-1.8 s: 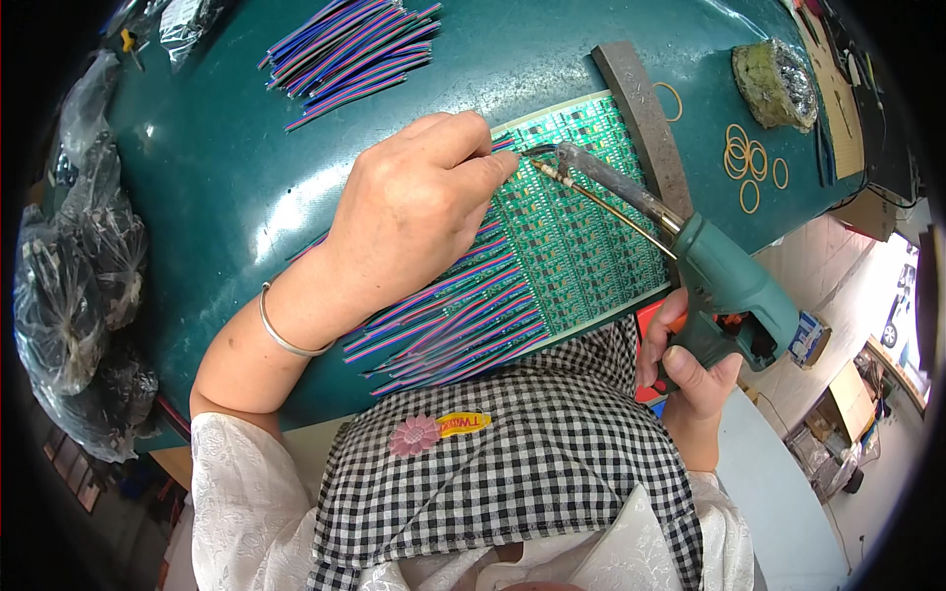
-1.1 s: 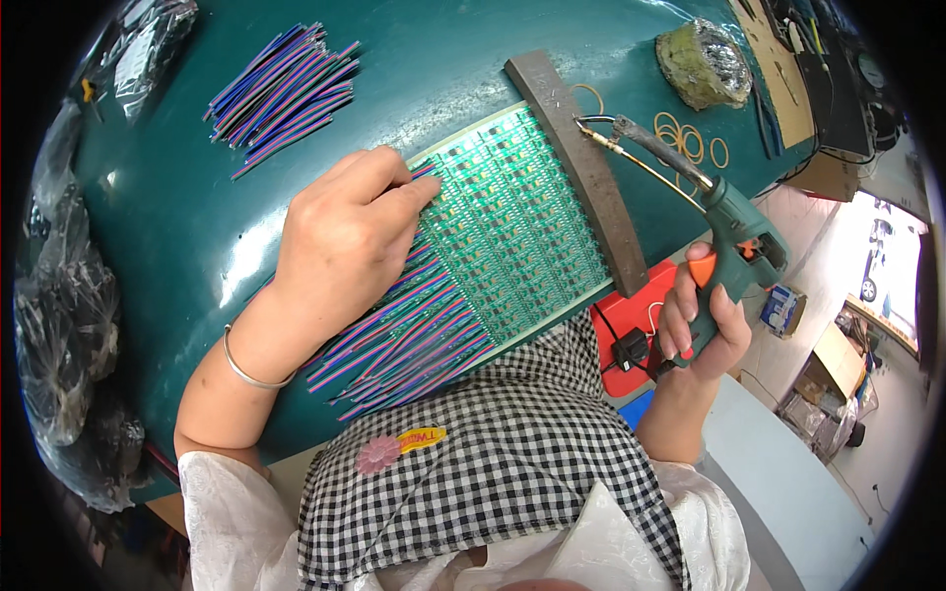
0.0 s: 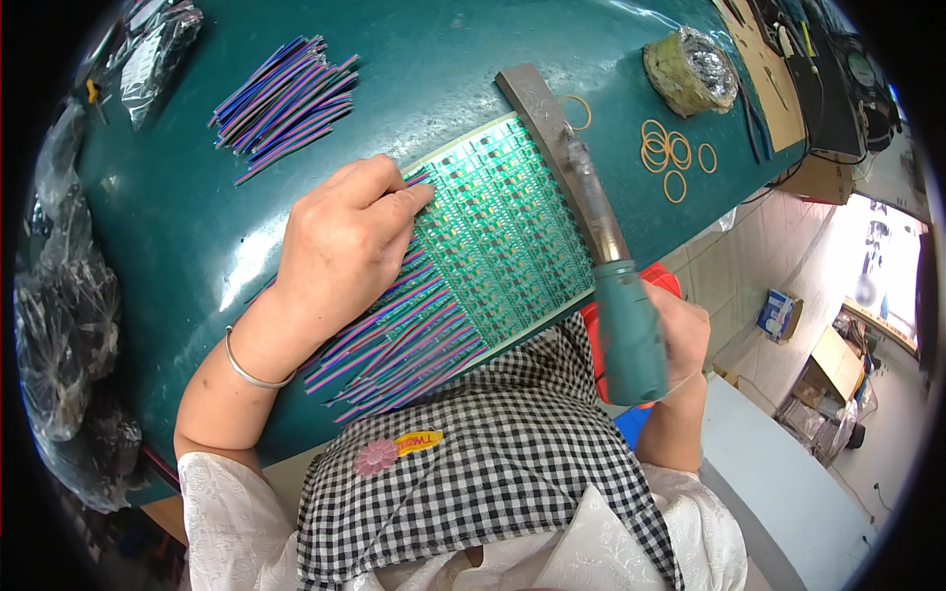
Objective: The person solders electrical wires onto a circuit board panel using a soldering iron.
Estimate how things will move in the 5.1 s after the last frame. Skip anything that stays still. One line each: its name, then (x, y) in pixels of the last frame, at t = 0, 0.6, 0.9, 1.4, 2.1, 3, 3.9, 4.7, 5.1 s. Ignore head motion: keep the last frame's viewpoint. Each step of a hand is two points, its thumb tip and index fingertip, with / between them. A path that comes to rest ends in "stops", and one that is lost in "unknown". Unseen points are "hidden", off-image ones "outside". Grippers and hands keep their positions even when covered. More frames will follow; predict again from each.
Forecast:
green soldering gun: (621, 295) (600, 280) (693, 272) (652, 266) (654, 273) (707, 258) (655, 282) (643, 278) (664, 276)
multicolored ribbon wire: (414, 179) (414, 172) (421, 171) (425, 176) (432, 177) (337, 231) hidden hidden hidden
left hand: (410, 208)/(425, 196) (407, 202)/(426, 188) (413, 200)/(431, 187) (410, 212)/(432, 194) (413, 225)/(427, 199) (317, 145)/(313, 138) (409, 225)/(428, 202) stops
right hand: (605, 335)/(627, 284) (624, 335)/(621, 271) (641, 374)/(639, 273) (620, 366)/(611, 291) (612, 368)/(615, 307) (686, 361)/(653, 267) (621, 375)/(619, 294) (613, 360)/(624, 293) (631, 367)/(630, 298)

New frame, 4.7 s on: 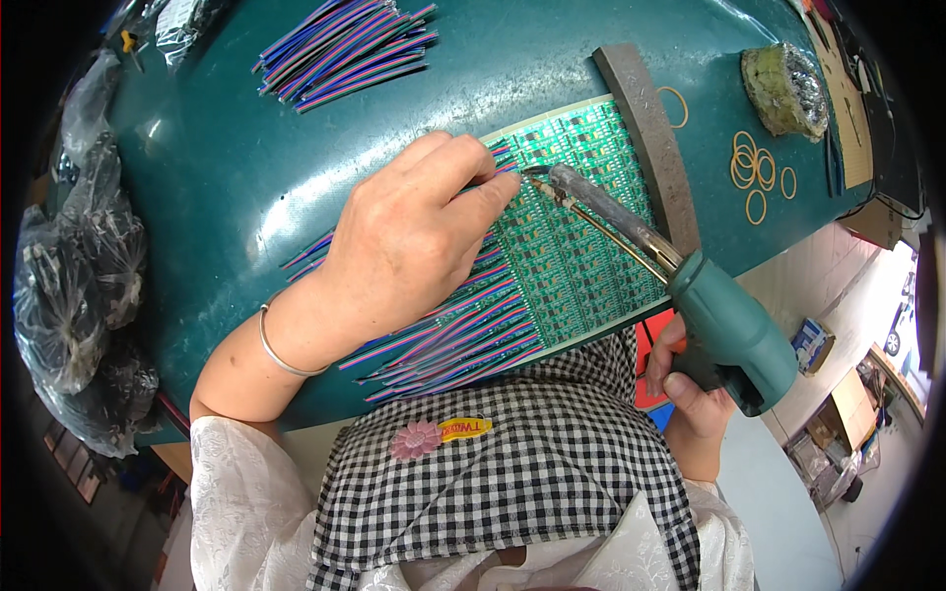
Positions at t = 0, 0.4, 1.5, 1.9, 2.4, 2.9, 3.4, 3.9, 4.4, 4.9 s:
green soldering gun: (708, 295) (730, 298) (714, 301) (701, 300) (710, 303) (712, 308) (709, 315) (702, 314) (791, 296) (858, 235)
multicolored ribbon wire: (500, 168) (501, 168) (502, 169) (502, 168) (502, 166) (505, 167) (506, 166) (504, 168) (498, 163) (462, 169)
left hand: (481, 208)/(505, 184) (480, 205)/(506, 183) (478, 211)/(506, 183) (475, 209)/(510, 181) (481, 215)/(500, 184) (483, 216)/(500, 183) (482, 217)/(496, 186) (475, 216)/(510, 183) (479, 219)/(497, 186) (456, 214)/(476, 186)
right hand: (666, 377)/(685, 305) (683, 387)/(691, 312) (675, 379)/(688, 310) (661, 378)/(680, 306) (668, 384)/(682, 314) (660, 385)/(683, 317) (659, 390)/(681, 325) (644, 383)/(665, 332) (738, 379)/(741, 291) (837, 284)/(830, 227)

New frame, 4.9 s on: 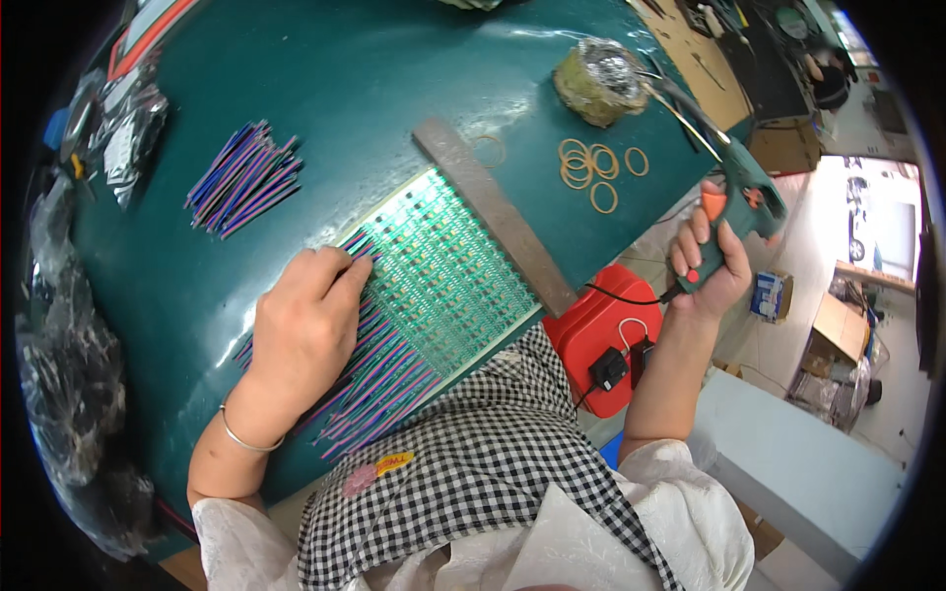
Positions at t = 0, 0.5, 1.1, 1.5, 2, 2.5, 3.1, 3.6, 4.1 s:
green soldering gun: (741, 174) (774, 205) (634, 304) (614, 314) (605, 311) (607, 298) (600, 308) stops
multicolored ribbon wire: (361, 253) (317, 299) stops
left hand: (358, 289)/(365, 264) (295, 193)/(292, 185) (382, 276)/(388, 262) (378, 285)/(398, 261) stops
right hand: (735, 229)/(712, 182) (736, 276)/(733, 210) (611, 388)/(606, 313) (585, 393)/(584, 343) (579, 393)/(577, 345) (586, 386)/(581, 319) (579, 386)/(578, 334) (588, 385)/(584, 319) (583, 387)/(582, 329)

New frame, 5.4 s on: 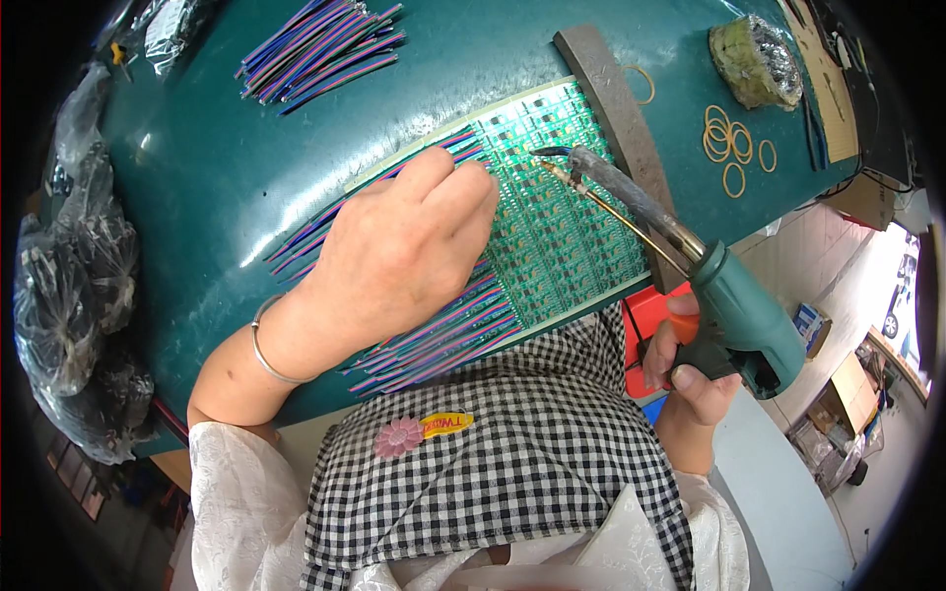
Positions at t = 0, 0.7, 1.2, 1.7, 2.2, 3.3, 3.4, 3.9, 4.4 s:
green soldering gun: (724, 284) (745, 280) (740, 285) (727, 294) (727, 294) (651, 206) (651, 202) (648, 204) (642, 204)
multicolored ribbon wire: (486, 167) (388, 219) stops
multicolored ribbon wire: hidden hidden hidden (493, 211) (486, 215) (551, 323) (522, 318) (554, 329) (548, 335)
left hand: (461, 228)/(485, 186) (359, 121)/(362, 100) (417, 106)/(410, 96) (470, 214)/(489, 201) (473, 223)/(488, 202) (531, 333)/(528, 328) (517, 343)/(547, 321) (495, 362)/(555, 332) (485, 369)/(556, 342)
right hand: (677, 373)/(674, 285) (698, 367)/(701, 277) (689, 372)/(692, 284) (674, 387)/(678, 300) (678, 389)/(679, 300) (562, 326)/(594, 234) (572, 311)/(606, 227) (569, 332)/(605, 236) (564, 333)/(595, 239)

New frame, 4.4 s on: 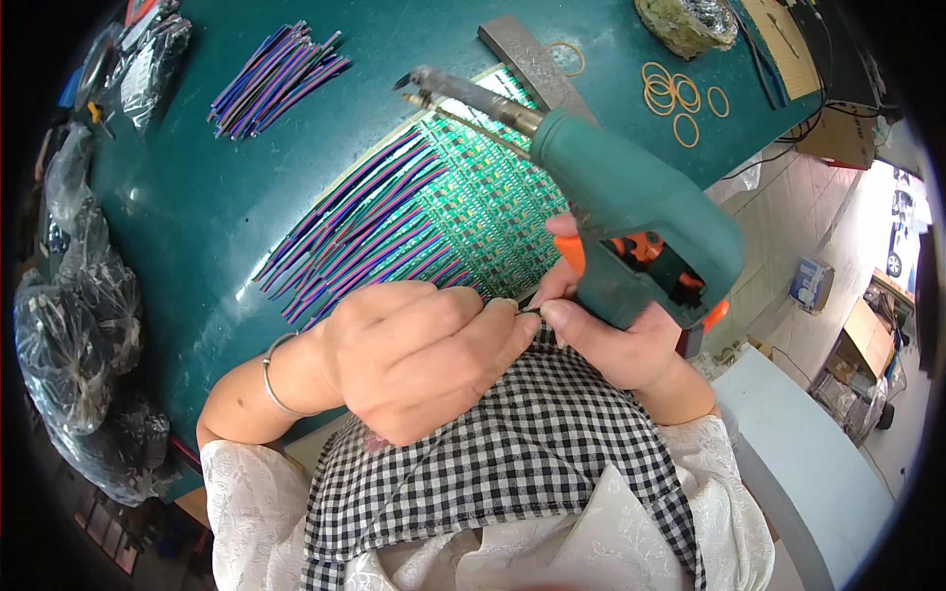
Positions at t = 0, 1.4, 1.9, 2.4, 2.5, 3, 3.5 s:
green soldering gun: (594, 170) (692, 266) (689, 273) (675, 272) (674, 271) (697, 255) (679, 264)
multicolored ribbon wire: (525, 310) (448, 180) stops
left hand: (471, 353)/(531, 314) (436, 223)/(455, 188) (435, 215)/(457, 190) (435, 211)/(459, 182) (434, 214)/(459, 184) (438, 220)/(451, 191) (436, 224)/(451, 191)
right hand: (542, 308)/(554, 211) (642, 356)/(654, 286) (641, 353)/(655, 285) (627, 357)/(640, 294) (627, 357)/(639, 289) (647, 345)/(657, 272) (639, 351)/(646, 300)

